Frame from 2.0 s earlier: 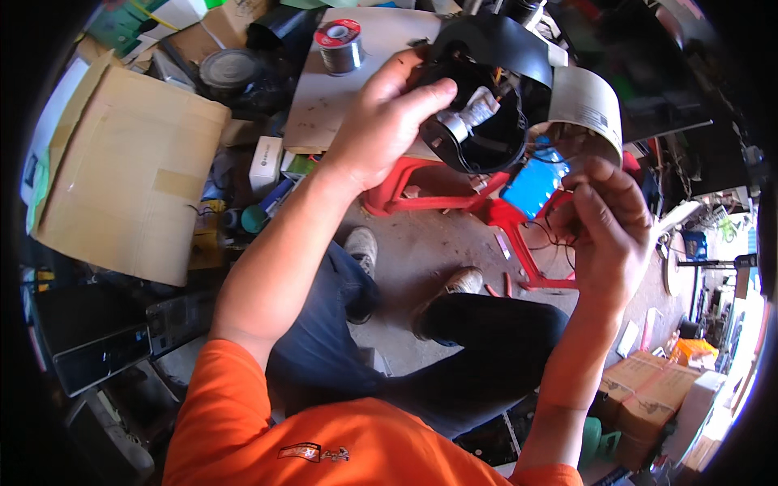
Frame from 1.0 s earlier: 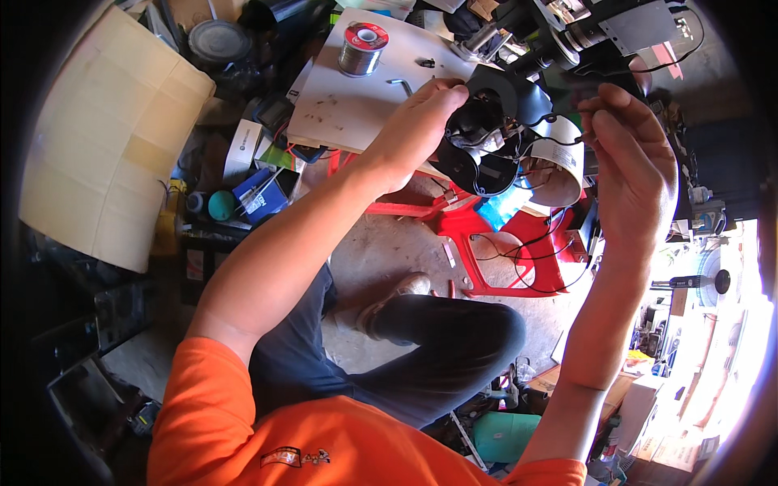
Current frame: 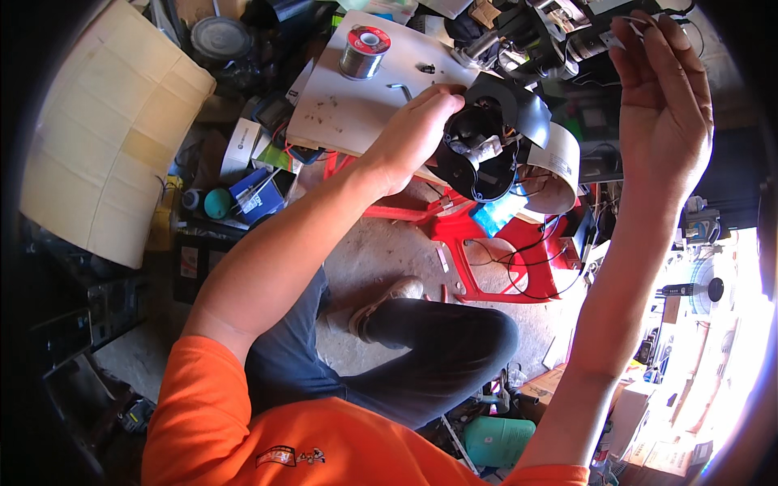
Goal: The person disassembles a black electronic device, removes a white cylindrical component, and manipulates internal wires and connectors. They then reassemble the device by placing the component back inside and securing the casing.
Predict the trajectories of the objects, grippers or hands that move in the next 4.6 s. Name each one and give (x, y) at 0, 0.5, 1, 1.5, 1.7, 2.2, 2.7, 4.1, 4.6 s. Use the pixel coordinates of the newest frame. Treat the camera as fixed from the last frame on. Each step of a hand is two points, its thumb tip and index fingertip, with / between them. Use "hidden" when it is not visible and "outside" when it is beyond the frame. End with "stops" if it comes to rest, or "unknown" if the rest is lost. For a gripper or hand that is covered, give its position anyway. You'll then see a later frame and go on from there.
left hand: (453, 98)/(474, 103) (464, 94)/(479, 96) (477, 109)/(472, 97) (472, 97)/(474, 97) (466, 94)/(467, 98) (471, 96)/(470, 91) (475, 105)/(474, 107) (469, 112)/(462, 116) (472, 115)/(459, 110)
right hand: (665, 55)/(660, 23) (562, 151)/(562, 133) (563, 133)/(553, 122) (517, 117)/(536, 104) (521, 132)/(543, 105) (530, 146)/(542, 108) (539, 109)/(552, 109) (507, 190)/(522, 188) (508, 185)/(519, 184)

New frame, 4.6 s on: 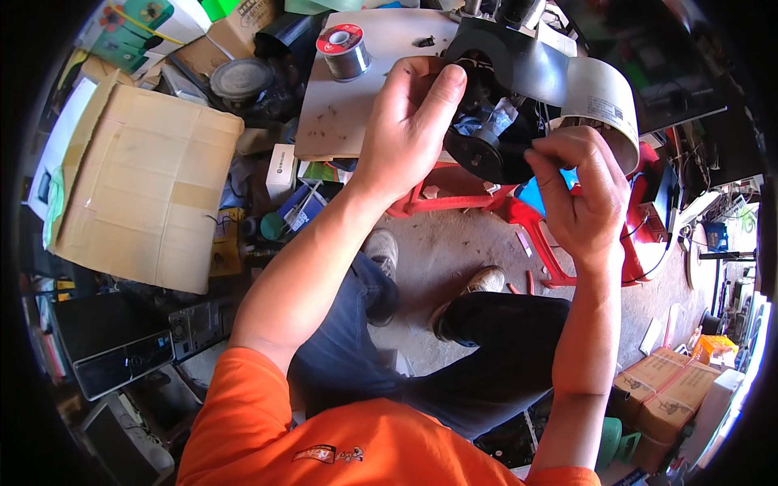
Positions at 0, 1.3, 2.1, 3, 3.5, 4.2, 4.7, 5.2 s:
black electronic device housing: (504, 100) (512, 102) (508, 94) (529, 97) (531, 91) (541, 78) (558, 74) (528, 84)
left hand: (457, 76)/(452, 76) (448, 70)/(455, 55) (457, 71)/(467, 54) (480, 81)/(495, 62) (481, 75)/(491, 79) (506, 103)/(495, 104) (501, 107)/(482, 109) (477, 71)/(482, 93)
right hand: (535, 152)/(546, 147) (564, 137)/(554, 164) (522, 128)/(532, 120) (554, 112)/(589, 84) (558, 92)/(596, 63) (568, 91)/(595, 63) (573, 88)/(586, 67) (574, 80)/(580, 70)

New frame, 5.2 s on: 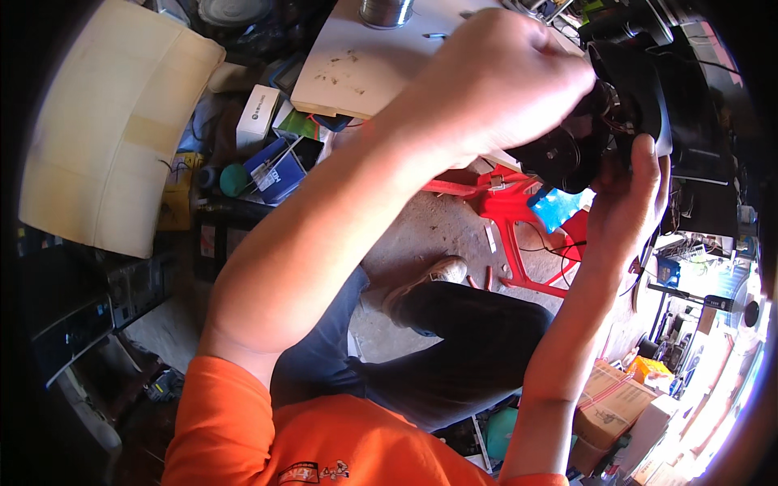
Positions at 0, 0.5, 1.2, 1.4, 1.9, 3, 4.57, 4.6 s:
black electronic device housing: (605, 115) (588, 117) (581, 113) (581, 109) (577, 97) (595, 104) (594, 111) (594, 111)
white cylindrical component with black plate: (550, 136) (550, 136) (550, 136) (550, 136) (550, 131) (547, 119) hidden hidden
left hand: (581, 86)/(568, 106) (530, 75)/(522, 62) (559, 167)/(537, 43) (553, 169)/(541, 47) (557, 174)/(542, 50) (544, 183)/(553, 81) (538, 192)/(545, 115) (538, 192)/(546, 115)
right hand: (645, 131)/(639, 116) (635, 133)/(642, 117) (628, 124)/(632, 115) (609, 129)/(640, 121) (587, 145)/(582, 134) (551, 156)/(570, 134) (547, 149)/(546, 133) (546, 148)/(545, 135)

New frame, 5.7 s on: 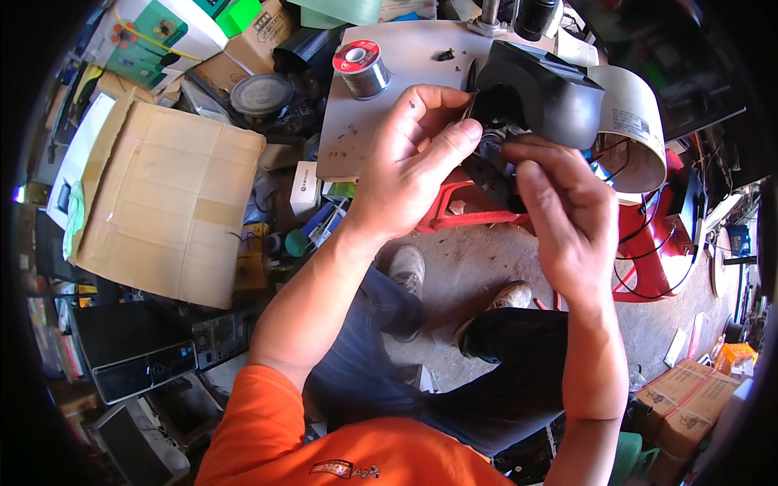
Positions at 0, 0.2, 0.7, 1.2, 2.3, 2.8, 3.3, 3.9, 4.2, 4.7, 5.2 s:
white cylindrical component with black plate: (489, 156) (505, 165) (504, 173) (496, 172) (505, 167) (502, 169) stops
left hand: (470, 125)/(468, 104) (463, 127)/(466, 102) (471, 137)/(472, 114) (466, 135)/(470, 115) (472, 135)/(475, 118) (474, 139)/(478, 119) (477, 145)/(475, 115) (469, 137)/(475, 117) stops
right hand: (528, 172)/(514, 157) (547, 192)/(550, 162) (518, 215)/(538, 183) (535, 193)/(534, 171) (545, 201)/(545, 183) (521, 195)/(529, 183) (516, 210)/(531, 194) (556, 205)/(552, 178) (547, 206)/(534, 180) (538, 218)/(535, 187) (529, 217)/(530, 191)

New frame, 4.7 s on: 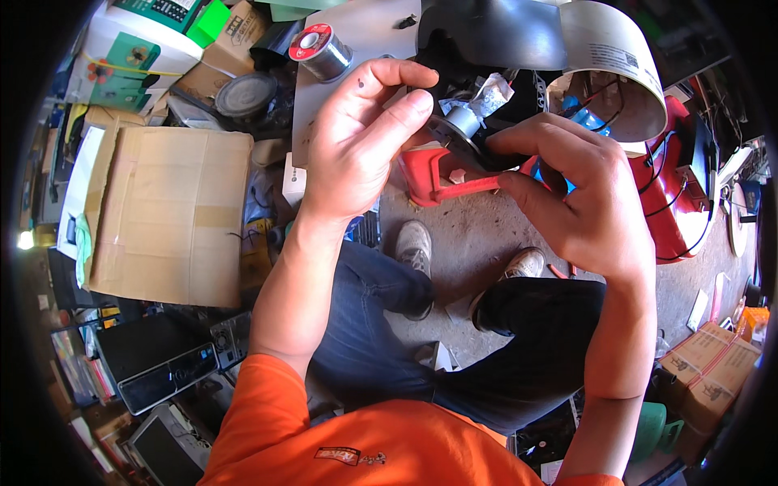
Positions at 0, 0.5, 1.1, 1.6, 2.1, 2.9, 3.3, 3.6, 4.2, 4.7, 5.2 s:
white cylindrical component with black plate: (461, 124) (461, 123) (465, 120) (463, 122) (461, 121) (455, 112) (446, 110) (445, 113) (445, 122) (444, 125) (424, 117)
left hand: (422, 95)/(429, 74) (420, 95)/(430, 73) (423, 96)/(433, 75) (421, 97)/(431, 73) (420, 95)/(430, 74) (420, 85)/(431, 74) (473, 132)/(454, 77) (464, 130)/(457, 93) (468, 149)/(452, 98) (464, 151)/(450, 103) (438, 136)/(432, 96)
right hand: (517, 177)/(506, 143) (506, 177)/(502, 148) (500, 167)/(504, 145) (512, 172)/(502, 151) (515, 178)/(508, 158) (503, 170)/(495, 145) (493, 167)/(488, 146) (498, 167)/(493, 139) (564, 118)/(563, 110) (534, 85)/(537, 93) (534, 82)/(526, 91)

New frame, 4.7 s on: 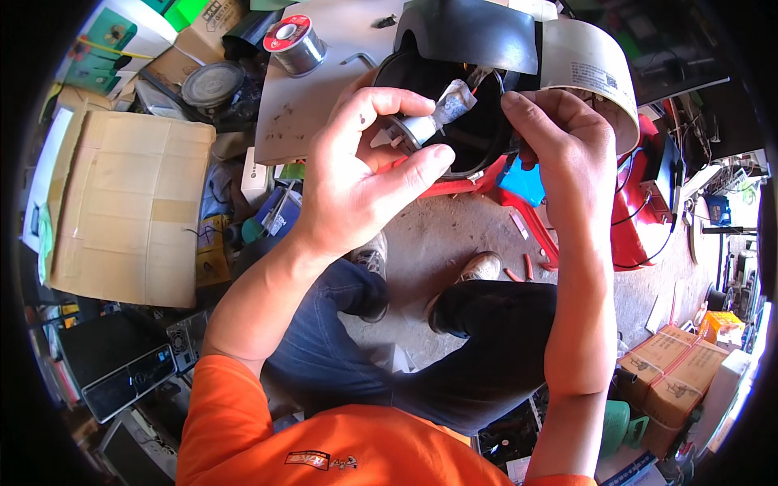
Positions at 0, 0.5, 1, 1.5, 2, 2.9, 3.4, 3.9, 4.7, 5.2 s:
white cylindrical component with black plate: (417, 129) (398, 120) (393, 123) (395, 120) (396, 118) (405, 117) stops
left hand: (435, 157)/(425, 107) (410, 140)/(409, 99) (404, 147)/(403, 103) (406, 142)/(405, 99) (412, 141)/(411, 98) (421, 135)/(419, 100) (424, 138)/(421, 99) stops
right hand: (512, 96)/(512, 104) (513, 93)/(502, 102) (511, 93)/(502, 109) (517, 92)/(505, 107) (507, 99)/(498, 114) (502, 107)/(502, 114) (506, 98)/(502, 105) (511, 92)/(506, 100) (520, 101)/(521, 115) (521, 103)/(520, 111)

